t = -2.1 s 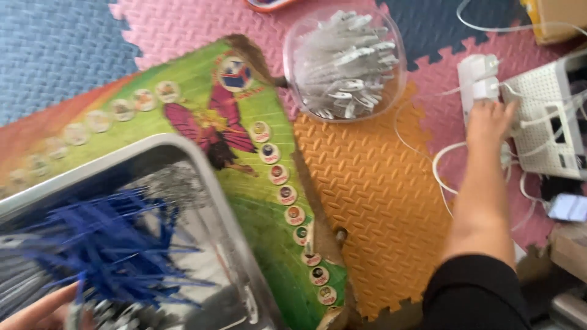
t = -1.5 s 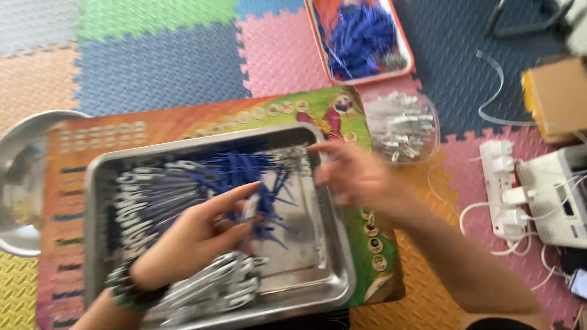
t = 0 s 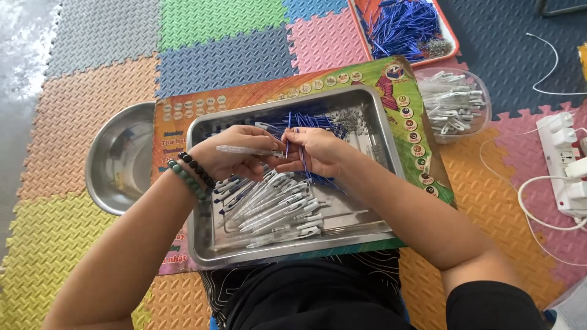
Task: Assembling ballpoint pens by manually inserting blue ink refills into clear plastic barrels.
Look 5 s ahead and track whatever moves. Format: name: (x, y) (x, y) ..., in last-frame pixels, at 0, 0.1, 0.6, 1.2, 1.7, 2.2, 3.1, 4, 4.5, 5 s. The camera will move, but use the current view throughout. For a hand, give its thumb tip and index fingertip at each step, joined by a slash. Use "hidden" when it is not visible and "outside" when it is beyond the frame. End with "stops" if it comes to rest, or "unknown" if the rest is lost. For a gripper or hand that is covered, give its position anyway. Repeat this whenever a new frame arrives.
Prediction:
clear pen barrel with white clip: (248, 151) (243, 157) (257, 186) hidden hidden hidden hidden hidden hidden hidden
clear pen barrel with white clip: hidden hidden hidden hidden (251, 120) (244, 116) (263, 145) (273, 148) (274, 147) (270, 151)
blue ink refill: (289, 134) (290, 134) (341, 89) hidden hidden hidden (307, 114) (297, 125) (296, 126) (302, 122)
left hand: (274, 146)/(278, 146) (273, 149)/(278, 144) (263, 190)/(264, 177) (270, 222)/(265, 196) (253, 157)/(233, 119) (254, 124)/(248, 106) (264, 138)/(271, 122) (275, 151)/(270, 124) (274, 148)/(269, 123) (271, 150)/(269, 128)
right hand: (289, 128)/(288, 138) (290, 128)/(289, 140) (337, 86)/(333, 100) (280, 121)/(286, 114) (247, 125)/(253, 117) (286, 83)/(272, 103) (285, 128)/(287, 125) (275, 139)/(278, 132) (273, 138)/(276, 135) (281, 134)/(279, 130)

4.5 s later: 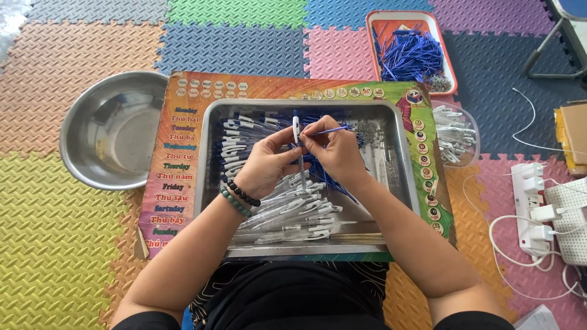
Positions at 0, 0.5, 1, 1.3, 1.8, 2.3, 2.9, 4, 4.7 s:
clear pen barrel with white clip: (299, 148) (294, 152) (305, 156) (305, 161) (303, 178) (300, 168) (291, 167) (257, 194) hidden
blue ink refill: hidden hidden hidden hidden hidden hidden (309, 140) (332, 139) (371, 118)
left hand: (301, 150)/(297, 125) (296, 151)/(296, 130) (307, 161)/(308, 139) (308, 163)/(311, 142) (305, 174)/(314, 139) (299, 157)/(305, 133) (295, 148)/(302, 144) (284, 181)/(302, 167) (294, 186)/(294, 181)
right hand: (302, 140)/(306, 137) (311, 137)/(310, 132) (312, 125)/(316, 131) (317, 122)/(318, 127) (332, 112)/(327, 115) (311, 124)/(306, 116) (317, 127)/(300, 137) (329, 118)/(324, 137) (365, 130)/(369, 123)

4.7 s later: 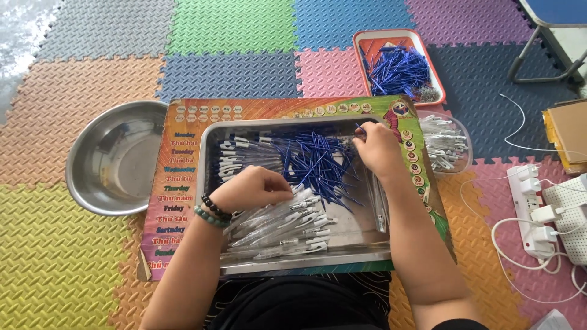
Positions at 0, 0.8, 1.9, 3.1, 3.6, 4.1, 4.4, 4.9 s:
clear pen barrel with white clip: hidden hidden (285, 144) (286, 160) (290, 159) (293, 171) (294, 175) (293, 176)
blue ink refill: (360, 129) (307, 138) (351, 121) (319, 143) (315, 143) (332, 131) (331, 135) (339, 135)
left hand: (287, 198)/(288, 194) (246, 172)/(245, 168) (273, 152)/(262, 136) (285, 161)/(279, 131) (288, 161)/(280, 131) (294, 171)/(294, 145) (298, 180)/(297, 152) (294, 181)/(300, 157)
right hand: (355, 142)/(358, 135) (306, 143)/(308, 148) (326, 123)/(329, 120) (291, 155)/(294, 148) (289, 154)/(295, 149) (307, 135)/(303, 138) (301, 138)/(307, 147) (311, 134)/(304, 134)

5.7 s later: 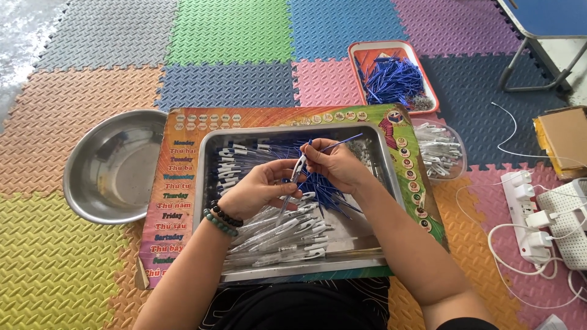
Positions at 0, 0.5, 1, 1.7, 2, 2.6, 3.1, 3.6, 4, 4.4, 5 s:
clear pen barrel with white clip: (293, 183) (293, 183) (294, 184) (294, 186) (294, 185) (293, 184) (291, 188) (286, 187) (275, 182) (261, 179) (278, 184)
blue ink refill: (338, 144) (341, 144) (341, 143) (345, 141) (340, 139) (343, 141) (358, 134) hidden hidden hidden hidden
blue ink refill: hidden hidden hidden hidden hidden hidden hidden hidden hidden (308, 149) (321, 139)
left hand: (294, 188)/(299, 162) (294, 189)/(299, 165) (296, 190)/(300, 164) (295, 193)/(299, 166) (295, 191)/(299, 165) (295, 190)/(299, 165) (294, 195)/(298, 168) (291, 182)/(291, 156) (283, 166)/(287, 164) (274, 160)/(280, 159) (283, 172)/(286, 160)
right hand: (306, 146)/(307, 151) (307, 146)/(311, 152) (308, 146)/(309, 148) (304, 144)/(320, 155) (300, 147)/(316, 156) (304, 145)/(312, 154) (318, 129)/(331, 145) (310, 159)/(318, 160) (297, 155)/(290, 168) (326, 132)/(310, 142) (318, 138)/(308, 144)

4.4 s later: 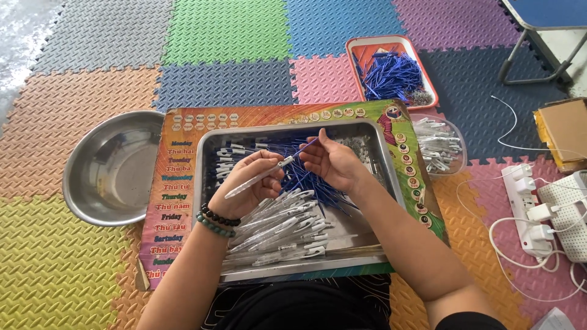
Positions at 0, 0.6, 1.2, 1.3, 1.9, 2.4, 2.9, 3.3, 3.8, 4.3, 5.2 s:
clear pen barrel with white clip: (259, 178) (277, 183) (259, 189) (261, 193) hidden hidden hidden hidden hidden hidden hidden
clear pen barrel with white clip: hidden hidden hidden hidden hidden (211, 196) (287, 171) (289, 172) (288, 173) (288, 173) (300, 189)
blue ink refill: (306, 147) (319, 137) (306, 143) (323, 127) (342, 124) (332, 125) (330, 136) (316, 146) (313, 151) (301, 176) hidden
left hand: (272, 158)/(277, 157) (281, 170)/(284, 159) (270, 170)/(274, 159) (269, 184)/(271, 171) (223, 217)/(224, 216) (224, 199)/(218, 189) (287, 169)/(283, 146) (293, 175)/(285, 148) (293, 174)/(283, 149) (290, 172)/(280, 149) (302, 194)/(300, 167)
right hand: (324, 129)/(308, 140) (316, 136)/(305, 142) (302, 146)/(293, 153) (318, 130)/(309, 139) (336, 131)/(339, 137) (320, 133)/(321, 141) (310, 147)/(311, 142) (293, 158)/(297, 153) (292, 164)/(296, 158) (288, 169)/(289, 165) (301, 149)/(307, 157)

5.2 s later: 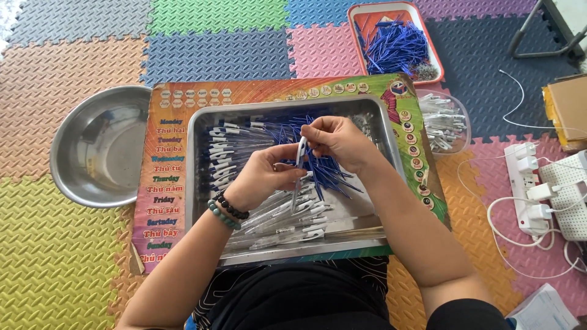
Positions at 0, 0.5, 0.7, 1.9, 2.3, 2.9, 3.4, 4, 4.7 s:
clear pen barrel with white clip: (299, 170) (300, 171) (300, 171) (275, 159) (256, 159) (285, 213) (291, 223) stops
clear pen barrel with white clip: hidden hidden hidden hidden hidden hidden (270, 126) (263, 129) (282, 157)
blue ink refill: hidden hidden hidden hidden (297, 137) (360, 93) (361, 97) (363, 95) (314, 123)
left hand: (301, 175)/(299, 146) (299, 178)/(300, 149) (299, 178)/(299, 149) (275, 146)/(284, 141) (268, 142)/(279, 139) (295, 202)/(299, 187) (249, 125)/(251, 126) (251, 131)/(252, 123) (271, 130)/(280, 122)
right hand: (301, 127)/(307, 136) (313, 117)/(305, 117) (309, 124)/(306, 120) (294, 136)/(287, 146) (311, 124)/(303, 128) (351, 95)/(338, 104) (350, 109)/(352, 113) (354, 96)/(360, 105) (291, 139)/(290, 132)

